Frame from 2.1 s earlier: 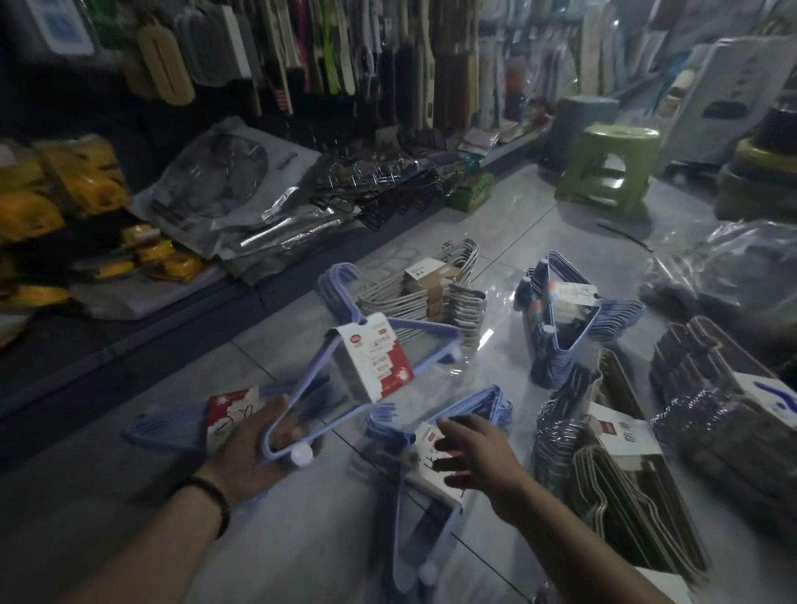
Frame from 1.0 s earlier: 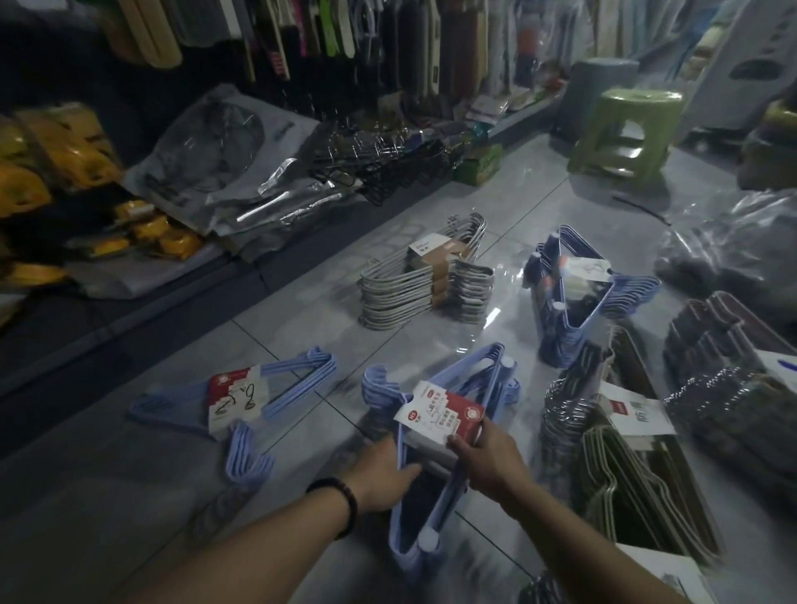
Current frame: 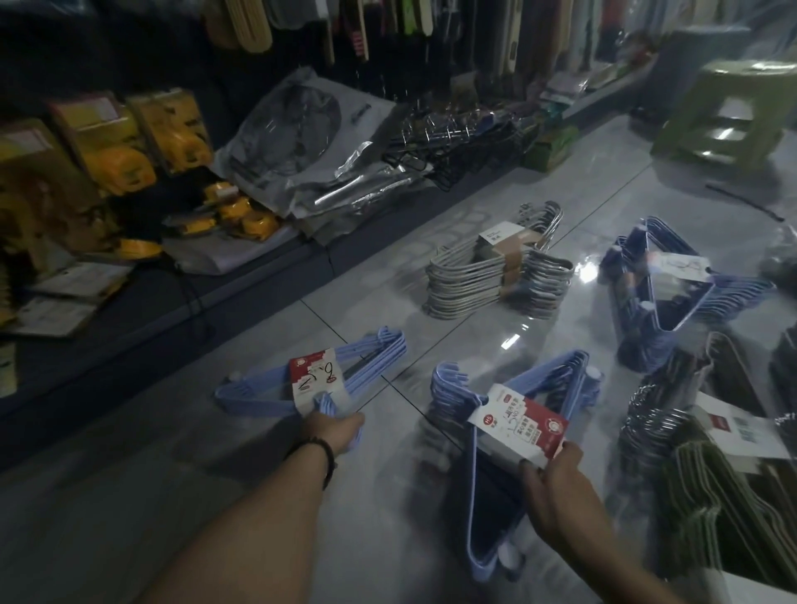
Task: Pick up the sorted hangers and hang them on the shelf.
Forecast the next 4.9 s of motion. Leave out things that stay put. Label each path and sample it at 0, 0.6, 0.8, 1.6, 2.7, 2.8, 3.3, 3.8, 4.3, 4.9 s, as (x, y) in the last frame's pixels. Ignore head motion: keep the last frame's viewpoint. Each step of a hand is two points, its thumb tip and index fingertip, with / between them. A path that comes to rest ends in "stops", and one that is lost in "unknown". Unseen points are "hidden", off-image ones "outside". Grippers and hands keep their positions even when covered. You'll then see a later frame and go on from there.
blue hanger bundle with red-white label: (517, 433) (527, 451) (527, 451) (527, 451) hidden hidden hidden (657, 562) hidden hidden
blue hanger bundle with scribbled label: (315, 379) (429, 280) (531, 322) (517, 370) (535, 415) (532, 414) (544, 414) (767, 315) hidden hidden
left hand: (366, 422)/(348, 432) (391, 348)/(381, 353) (445, 367)/(436, 362) (417, 271)/(453, 322) (476, 357)/(436, 364) (471, 356)/(460, 375) (482, 356)/(461, 365) (537, 313)/(539, 308) unknown
right hand: (526, 463)/(552, 459) (609, 380)/(616, 375) (681, 339)/(617, 357) (611, 417)/(628, 399) (515, 460)/(525, 447) (510, 457)/(520, 446) (541, 449)/(540, 450) (693, 549)/(662, 504) unknown

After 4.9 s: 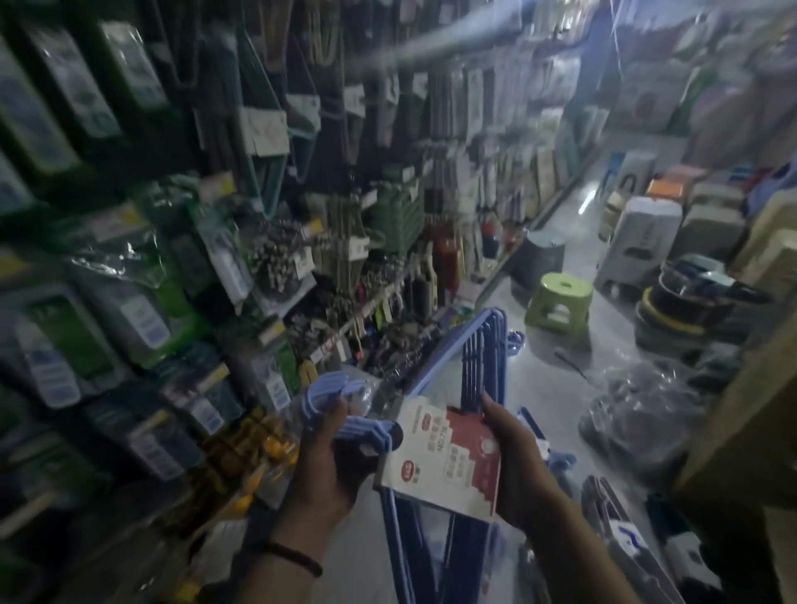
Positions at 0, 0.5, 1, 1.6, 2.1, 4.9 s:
blue hanger bundle with red-white label: (455, 467) (421, 306) (331, 205) (346, 89) (336, 97) (384, 93)
blue hanger bundle with scribbled label: (440, 458) (413, 338) (329, 236) (342, 138) (331, 137) (331, 127)
left hand: (359, 396)/(387, 433) (339, 250)/(355, 266) (311, 144)/(316, 157) (337, 59)/(346, 65) (350, 74)/(344, 70) (284, 18)/(296, 27)
right hand: (466, 406)/(440, 428) (420, 274)/(419, 273) (332, 174)/(329, 174) (350, 100)/(397, 88) (328, 127)/(349, 80) (374, 48)/(377, 56)

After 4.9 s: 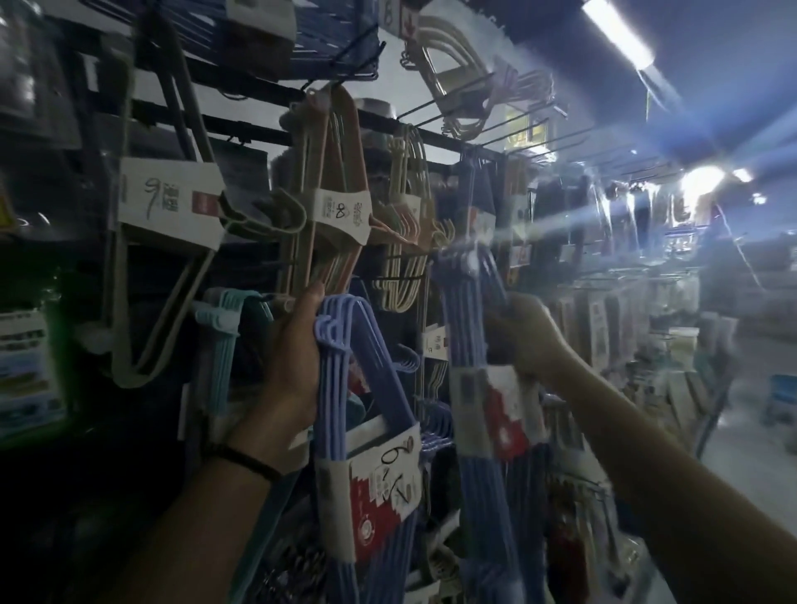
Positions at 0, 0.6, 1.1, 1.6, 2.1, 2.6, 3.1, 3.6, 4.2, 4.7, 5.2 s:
blue hanger bundle with red-white label: (496, 417) (451, 387) (416, 374) (375, 365) (383, 360) (383, 360) (383, 360) (383, 360) hidden hidden hidden
blue hanger bundle with scribbled label: (370, 486) (324, 476) (314, 473) (326, 462) (398, 442) (438, 404) (415, 379) (387, 378) hidden hidden hidden
left hand: (316, 288)/(334, 301) (294, 277)/(312, 300) (284, 277)/(306, 274) (286, 261)/(284, 270) (358, 265)/(381, 277) (396, 284)/(397, 293) (388, 363)/(375, 359) (388, 375)/(378, 380) outside outside unknown
right hand: (475, 315)/(480, 326) (447, 303)/(448, 316) (414, 313)/(411, 313) (381, 325)/(388, 328) (416, 315)/(406, 322) (444, 310)/(438, 312) (412, 308)/(408, 306) (404, 325)/(409, 317) outside unknown

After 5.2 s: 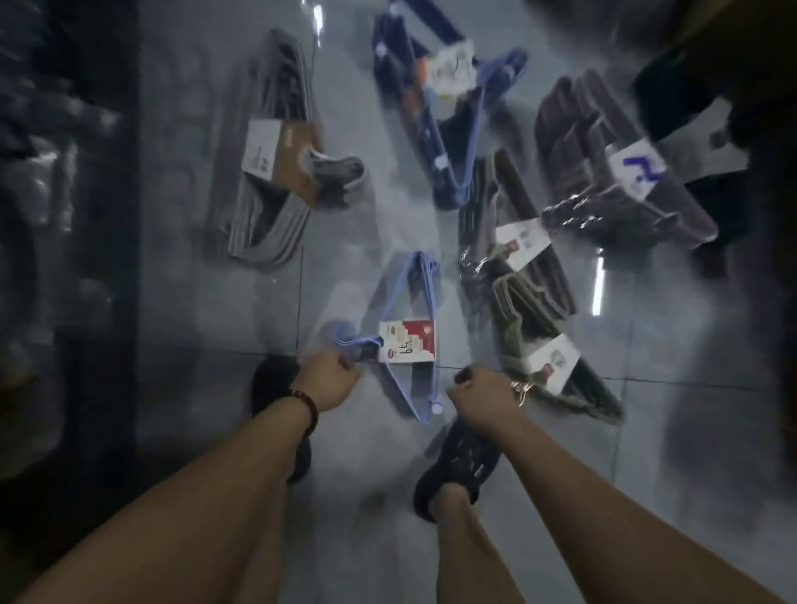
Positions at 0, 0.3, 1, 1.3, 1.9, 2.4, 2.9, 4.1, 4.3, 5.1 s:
blue hanger bundle marked 6.5: (407, 340) (406, 340) (433, 357) (450, 360) (440, 366) (447, 367) (660, 344) hidden hidden hidden
olive green hanger bundle: (548, 359) (548, 359) (548, 359) (597, 368) (597, 375) (783, 430) hidden hidden hidden hidden
left hand: (358, 372)/(353, 383) (385, 366)/(385, 376) (414, 335)/(410, 343) (441, 340)/(429, 338) (428, 343)/(419, 347) (440, 344)/(426, 346) unknown
right hand: (454, 390)/(458, 386) (423, 372)/(437, 357) (449, 388)/(445, 376) (548, 379)/(558, 378) (542, 378)/(572, 367) (588, 375)/(605, 359) unknown

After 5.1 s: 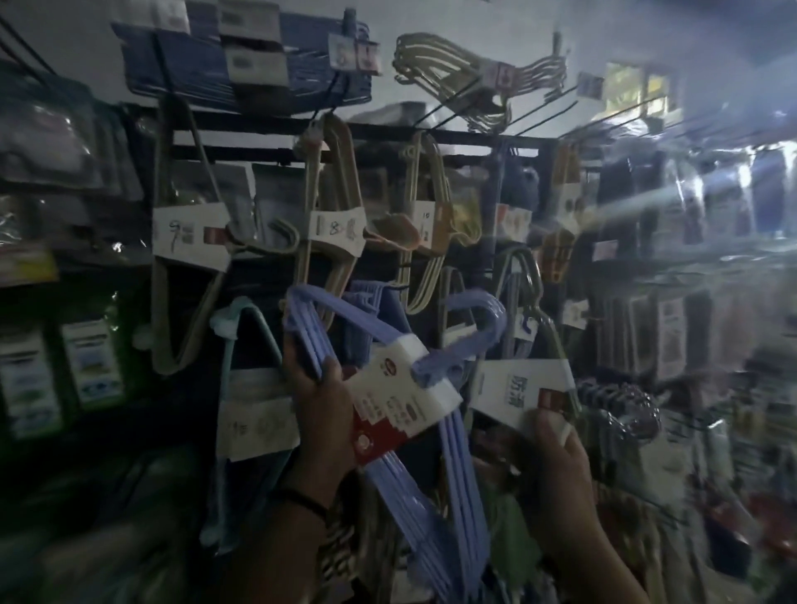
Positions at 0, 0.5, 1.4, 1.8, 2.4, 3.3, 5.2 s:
blue hanger bundle marked 6.5: (396, 405) (383, 401) (418, 395) (397, 392) (412, 387) stops
olive green hanger bundle: (521, 396) (543, 363) (556, 385) (546, 389) (649, 538) outside (702, 301)
left hand: (328, 356)/(292, 328) (325, 342)/(294, 310) (389, 345)/(379, 294) (379, 350)/(361, 310) (574, 455)/(562, 451) outside (681, 283)/(670, 283)
right hand: (539, 409)/(520, 403) (557, 368)/(544, 371) (568, 396)/(568, 389) (564, 405)/(562, 397) (697, 563)/(683, 565) outside (671, 283)/(664, 289)

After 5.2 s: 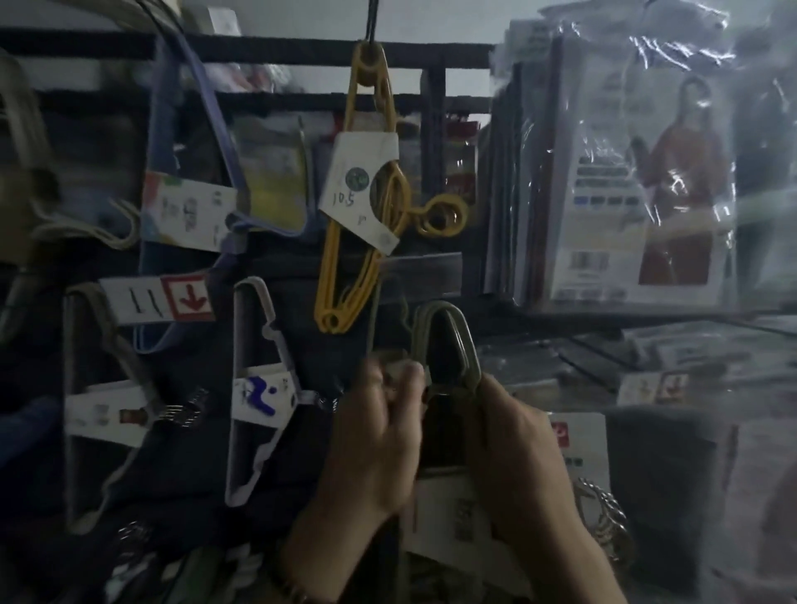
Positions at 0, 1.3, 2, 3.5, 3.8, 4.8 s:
olive green hanger bundle: (451, 498) (390, 396) (338, 439) hidden hidden hidden
left hand: (429, 419)/(428, 403) (384, 326)/(387, 234) outside outside outside unknown
right hand: (457, 398)/(456, 406) (401, 341)/(408, 352) outside outside outside outside

